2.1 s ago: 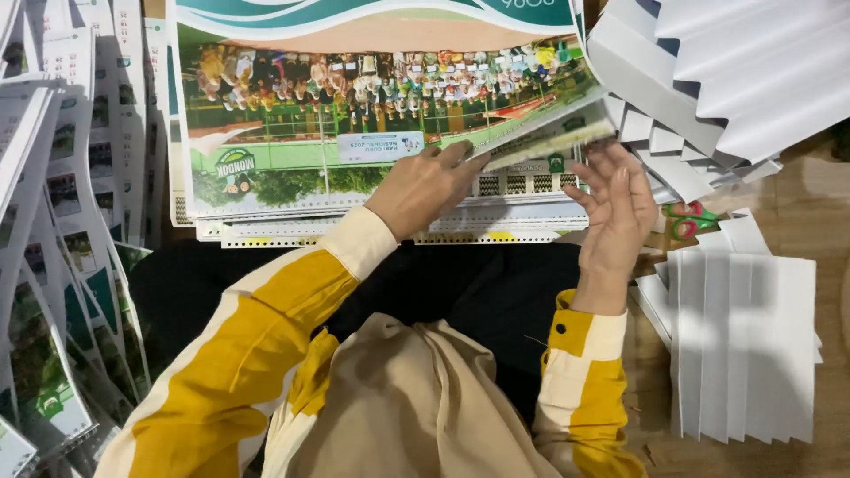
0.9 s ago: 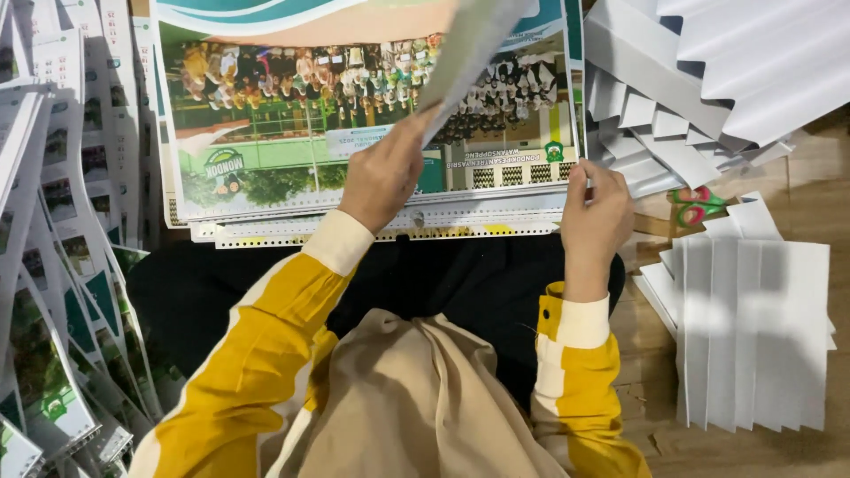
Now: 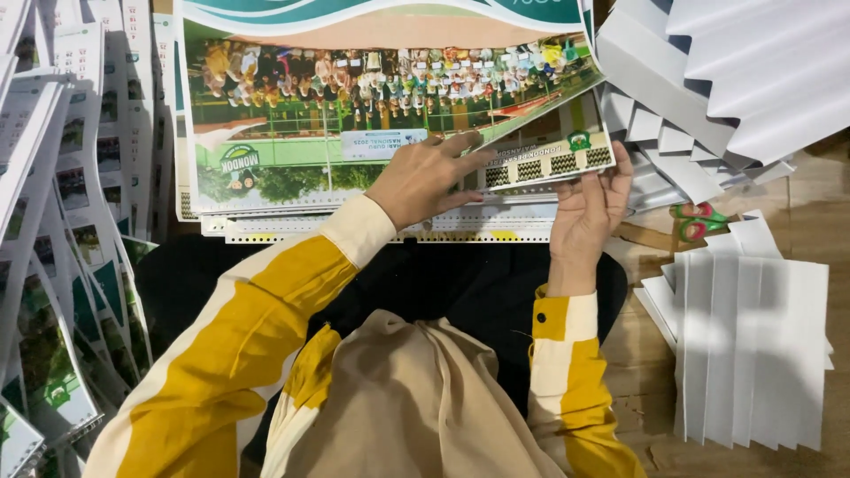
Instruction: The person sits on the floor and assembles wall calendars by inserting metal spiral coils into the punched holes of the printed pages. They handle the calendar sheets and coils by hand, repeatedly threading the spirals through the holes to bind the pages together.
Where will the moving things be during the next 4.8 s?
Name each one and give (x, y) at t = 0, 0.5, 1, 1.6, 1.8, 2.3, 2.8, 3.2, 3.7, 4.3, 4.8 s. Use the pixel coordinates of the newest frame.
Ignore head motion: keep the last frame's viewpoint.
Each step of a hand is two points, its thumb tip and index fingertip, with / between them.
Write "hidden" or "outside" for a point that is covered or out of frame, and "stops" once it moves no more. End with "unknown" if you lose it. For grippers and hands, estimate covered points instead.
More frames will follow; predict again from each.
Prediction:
2026 wall calendar page set: (385, 86) (386, 78) (388, 71) (394, 76) (389, 77) (390, 77) (284, 73) (313, 75) (388, 117) (382, 116) (387, 130)
left hand: (481, 197)/(491, 157) (468, 165)/(482, 151) (359, 110)/(369, 93) (469, 170)/(492, 162) (483, 204)/(489, 170) (473, 166)/(498, 147) (396, 2)/outside (435, 51)/(473, 7) (482, 295)/(537, 287) (209, 244)/(162, 228) (230, 184)/(209, 158)
right hand: (594, 168)/(618, 146) (576, 159)/(592, 145) (614, 195)/(586, 176) (619, 178)/(583, 161) (614, 183)/(582, 168) (607, 186)/(583, 172) (592, 187)/(607, 161) (588, 188)/(602, 162) (639, 188)/(593, 185) (561, 169)/(561, 176) (566, 142)/(569, 130)

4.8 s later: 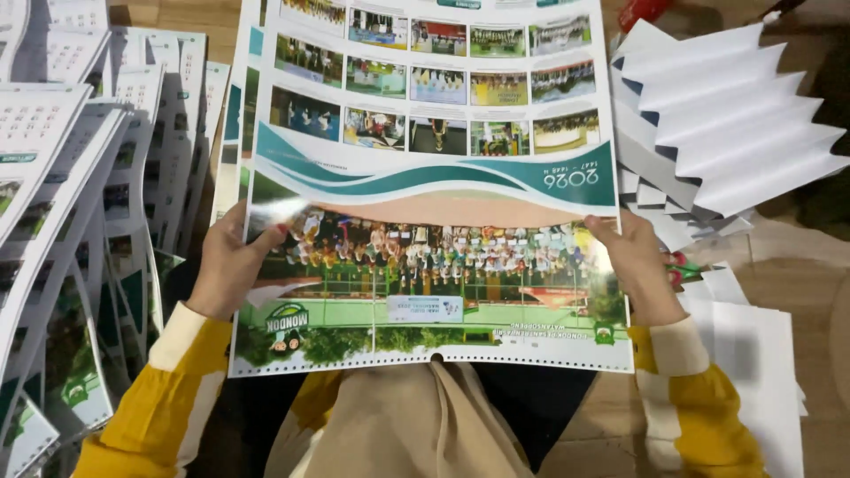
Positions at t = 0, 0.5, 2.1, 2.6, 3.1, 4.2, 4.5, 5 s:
2026 wall calendar page set: (432, 193) (462, 128) (424, 211) stops
white accordion-folded paper sheet: (746, 372) (746, 372) (746, 372) (746, 372) (746, 372) (746, 372) (723, 421) (688, 400)
right hand: (585, 219)/(586, 207) (764, 169)/(821, 161) (558, 254)/(582, 240) outside unknown

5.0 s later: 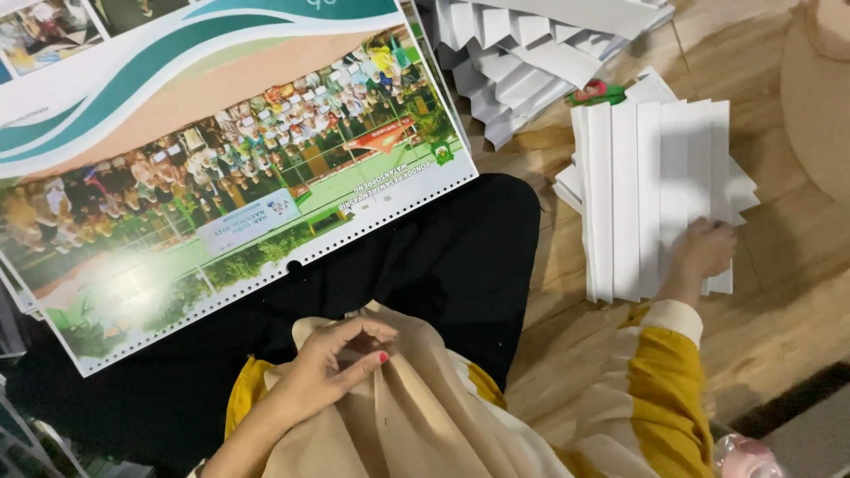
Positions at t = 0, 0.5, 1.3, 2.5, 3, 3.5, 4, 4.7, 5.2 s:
white metal spiral coil: hidden hidden (431, 244) (380, 283) (398, 273) (410, 238) (405, 218) stops
white accordion-folded paper sheet: (653, 199) (641, 197) (619, 218) stops
left hand: (385, 355)/(396, 333) (380, 347)/(388, 332) (401, 300)/(389, 263) (395, 307)/(377, 259) (374, 293)/(373, 269) (353, 263)/(357, 245) (340, 238)/(350, 248) (343, 236)/(340, 254) (344, 237)/(342, 254)
right hand: (712, 219)/(719, 221) (688, 218)/(706, 223) (437, 250)/(421, 241) (411, 273)/(394, 252) (459, 236)/(436, 236) (450, 213)/(433, 210) (441, 190)/(435, 205) stops

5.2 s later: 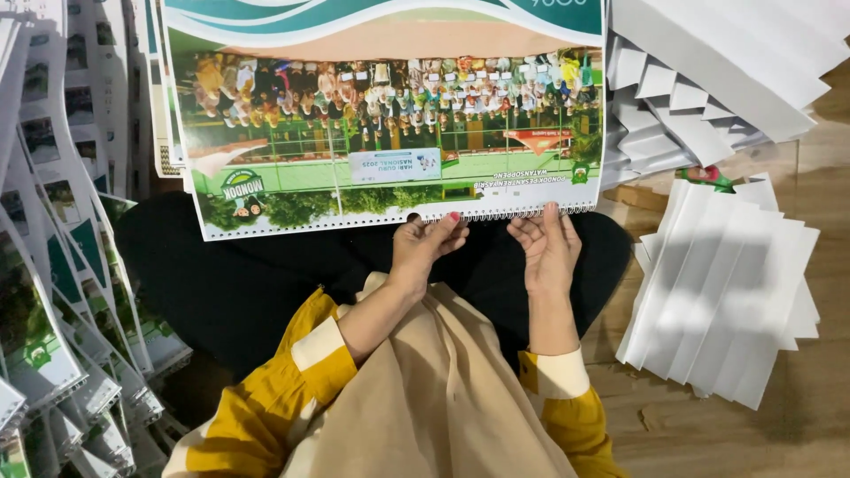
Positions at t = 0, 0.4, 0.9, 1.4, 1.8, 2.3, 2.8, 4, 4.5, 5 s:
2026 wall calendar page set: (392, 90) (387, 90) (387, 91) (387, 87) (386, 89) (385, 93) (385, 95) (370, 91) stops
white accordion-folded paper sheet: (719, 292) (719, 292) (719, 292) (719, 292) (719, 292) (719, 292) (719, 292) (664, 334) outside (720, 93)
left hand: (455, 212)/(442, 227) (458, 214)/(437, 230) (460, 211)/(437, 228) (462, 213)/(436, 228) (462, 213)/(437, 234) (446, 213)/(433, 230) (455, 215)/(440, 229) (391, 256)/(402, 255) (382, 258)/(393, 256) (371, 255)/(384, 254)
right hand: (552, 205)/(540, 213) (555, 206)/(541, 211) (550, 206)/(548, 211) (538, 208)/(538, 206) (550, 204)/(541, 211) (567, 205)/(560, 211) (572, 203)/(569, 211) (632, 350)/(632, 363) outside (746, 202)/(728, 211)

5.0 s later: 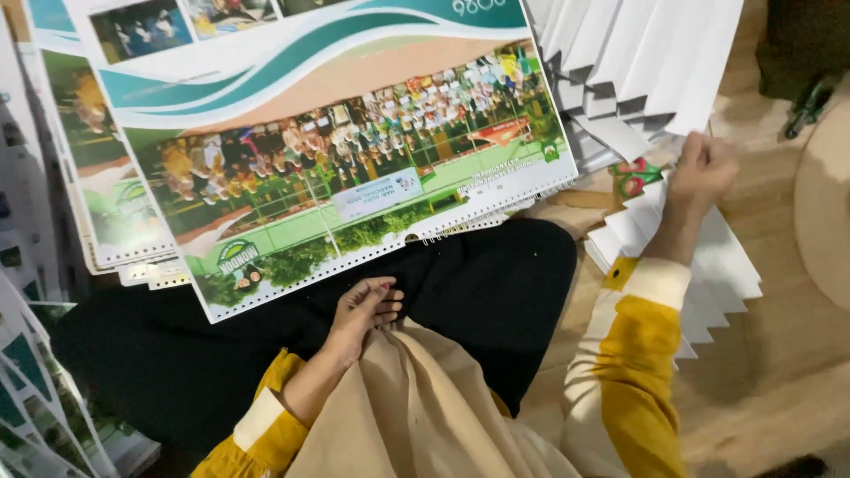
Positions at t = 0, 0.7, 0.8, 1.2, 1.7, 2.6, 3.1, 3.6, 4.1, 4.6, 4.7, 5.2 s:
white metal spiral coil: hidden hidden hidden hidden (416, 279) (358, 305) (343, 285) (344, 290) (326, 280) stops
white accordion-folded paper sheet: (657, 60) (562, 71) stops
left hand: (383, 287)/(394, 282) (386, 295)/(394, 287) (386, 297)/(394, 289) (399, 301)/(408, 293) (375, 300)/(376, 279) (353, 309)/(349, 291) (297, 310)/(299, 294) (275, 310)/(282, 306) (254, 305)/(259, 314) (257, 301)/(268, 305) (258, 300)/(269, 304) (266, 299)/(271, 302)
right hand: (699, 140)/(686, 152) (629, 272)/(655, 273) (632, 275)/(654, 274) (689, 261)/(693, 268) (460, 267)/(456, 254) (380, 317)/(369, 301) (415, 271)/(390, 259) (396, 268)/(387, 263) (381, 253)/(380, 265) (370, 255)/(374, 270) (373, 254)/(377, 267) (388, 251)/(387, 261)

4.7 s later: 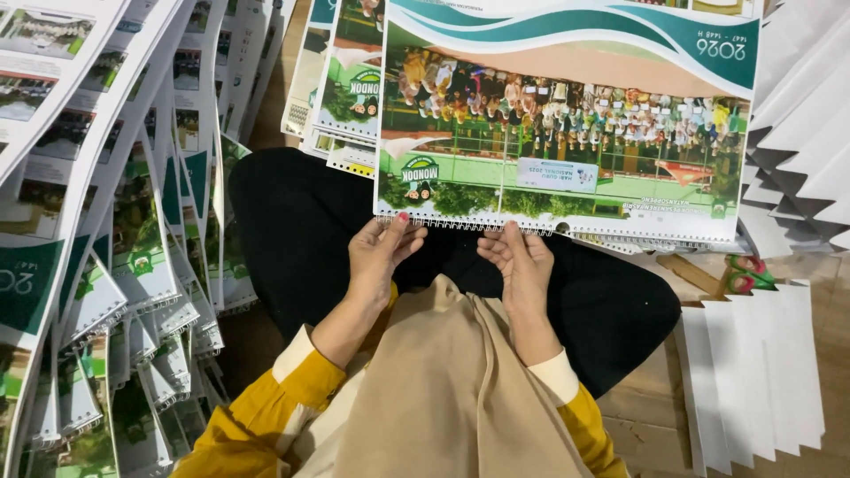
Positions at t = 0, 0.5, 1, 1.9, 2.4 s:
left hand: (404, 214)/(406, 223) (406, 217)/(404, 223) (411, 213)/(403, 214) (389, 206)/(391, 213) (426, 214)/(415, 219)
right hand: (513, 223)/(508, 237) (524, 227)/(517, 235) (518, 227)/(518, 232) (530, 226)/(525, 230) (533, 222)/(537, 239)

